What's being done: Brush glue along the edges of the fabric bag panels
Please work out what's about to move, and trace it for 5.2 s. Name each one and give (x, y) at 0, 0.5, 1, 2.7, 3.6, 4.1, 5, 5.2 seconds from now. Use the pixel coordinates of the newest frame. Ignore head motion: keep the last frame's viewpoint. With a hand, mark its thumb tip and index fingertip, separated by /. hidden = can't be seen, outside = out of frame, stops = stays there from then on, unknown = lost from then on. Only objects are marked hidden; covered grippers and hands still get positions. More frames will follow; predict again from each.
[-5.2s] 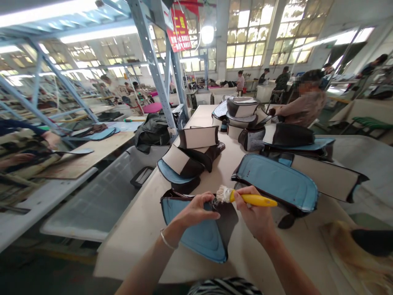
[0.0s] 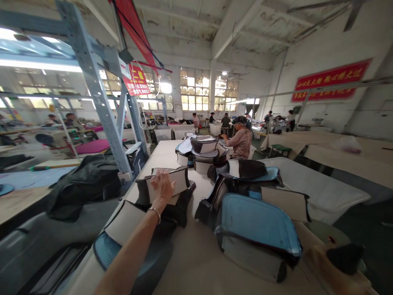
black bag panel with patterned lining: (165, 185) (156, 193) outside outside outside outside outside outside
left hand: (172, 183)/(169, 174) (140, 192)/(134, 189) outside (208, 282)/(208, 286) outside unknown

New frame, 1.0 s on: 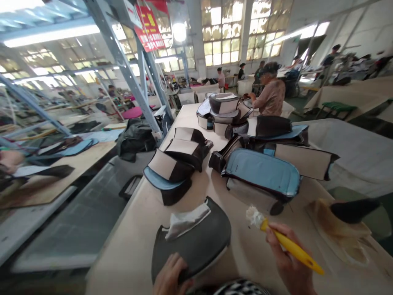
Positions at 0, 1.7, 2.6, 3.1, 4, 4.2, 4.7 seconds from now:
yellow-handled glue brush: (282, 238) (249, 253) (226, 212) (253, 207) (243, 207) (238, 214) (241, 213)
black bag panel with patterned lining: (192, 242) (194, 227) (191, 253) (191, 253) (191, 253) (188, 254) (187, 253)
left hand: (188, 273)/(184, 275) (206, 196)/(207, 198) (218, 211)/(222, 206) unknown
right hand: (270, 233)/(269, 227) (237, 241)/(244, 233) (218, 207)/(219, 208) (242, 202)/(243, 203) (235, 202)/(239, 210) (229, 202)/(233, 212) (229, 203)/(232, 212)

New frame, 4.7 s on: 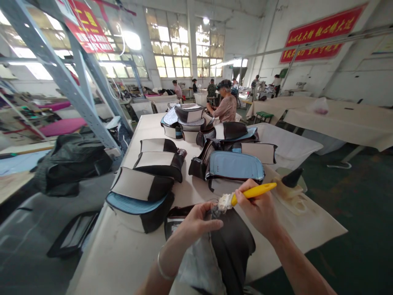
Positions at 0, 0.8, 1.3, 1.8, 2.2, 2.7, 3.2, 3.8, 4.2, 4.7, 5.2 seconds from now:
yellow-handled glue brush: (247, 194) (205, 201) (201, 202) (232, 196) (224, 198) (216, 198) (219, 200) (254, 194) (230, 198) (233, 203) (248, 188)
black bag panel with patterned lining: (212, 250) (196, 257) (196, 254) (186, 253) (181, 252) (183, 263) (186, 260) (197, 253) (195, 261) (194, 262) (210, 242)
left hand: (224, 224)/(222, 216) (164, 223)/(172, 210) (163, 219)/(169, 208) unknown
right hand: (235, 190)/(239, 197) (198, 200)/(198, 203) (196, 201)/(197, 206) (227, 196)/(227, 196) (219, 195)/(219, 198) (210, 196)/(212, 200) (215, 198)/(217, 202) (246, 189)/(246, 193) (225, 195)/(228, 201) (224, 197)/(227, 203) (241, 184)/(240, 188)

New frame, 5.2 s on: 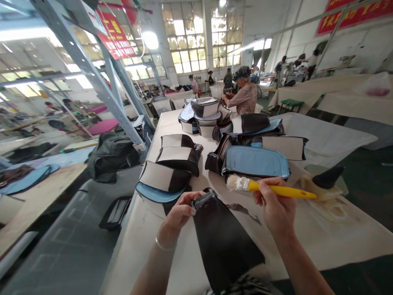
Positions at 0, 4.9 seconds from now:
black bag panel with patterned lining: (226, 239) (208, 142)

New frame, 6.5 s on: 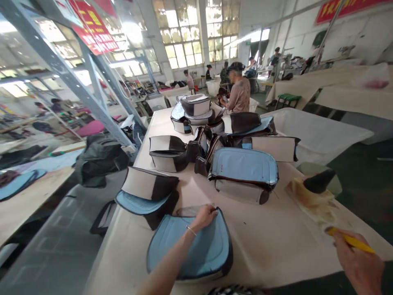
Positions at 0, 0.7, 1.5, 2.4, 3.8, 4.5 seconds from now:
yellow-handled glue brush: (347, 238) (231, 220) (256, 217) (187, 209) (223, 181) (192, 205)
black bag panel with plain blue lining: (190, 244) (187, 259) (195, 253) (178, 267) (174, 250) (168, 254)
left hand: (216, 211)/(216, 213) (212, 214)/(217, 211) (197, 203)/(204, 201) (183, 225)/(189, 211) (164, 215)/(172, 202) (153, 215)/(155, 209)
right hand: (334, 231)/(338, 233) (224, 218)/(225, 217) (243, 211)/(244, 204) (180, 208)/(183, 208) (211, 179)/(217, 180) (184, 208)/(183, 206)

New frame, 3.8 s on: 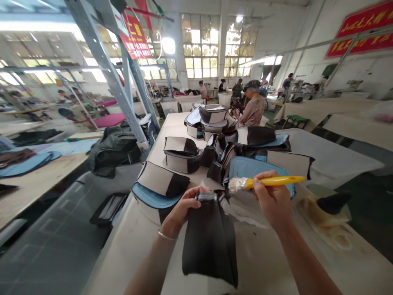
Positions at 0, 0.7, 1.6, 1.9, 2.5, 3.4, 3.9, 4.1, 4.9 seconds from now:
yellow-handled glue brush: (265, 182) (228, 201) (251, 222) (259, 221) (270, 224) (257, 222) (284, 219) (280, 217) (268, 205)
black bag panel with plain blue lining: (210, 239) (200, 244) (193, 245) (176, 262) (191, 240) (205, 240) (215, 239) (214, 241) (211, 238)
left hand: (199, 207)/(206, 197) (187, 206)/(187, 202) (163, 223)/(167, 217) (181, 232)/(182, 230) (226, 216)/(226, 217) (235, 214)/(237, 217) (250, 219)/(236, 216) (243, 219)/(235, 217) (237, 223)/(237, 220)
right hand: (255, 179)/(256, 181) (222, 202)/(221, 201) (242, 219)/(243, 217) (252, 217)/(252, 215) (262, 220)/(263, 218) (251, 217)/(251, 220) (275, 213)/(276, 214) (271, 210)/(271, 213) (259, 202)/(260, 206)

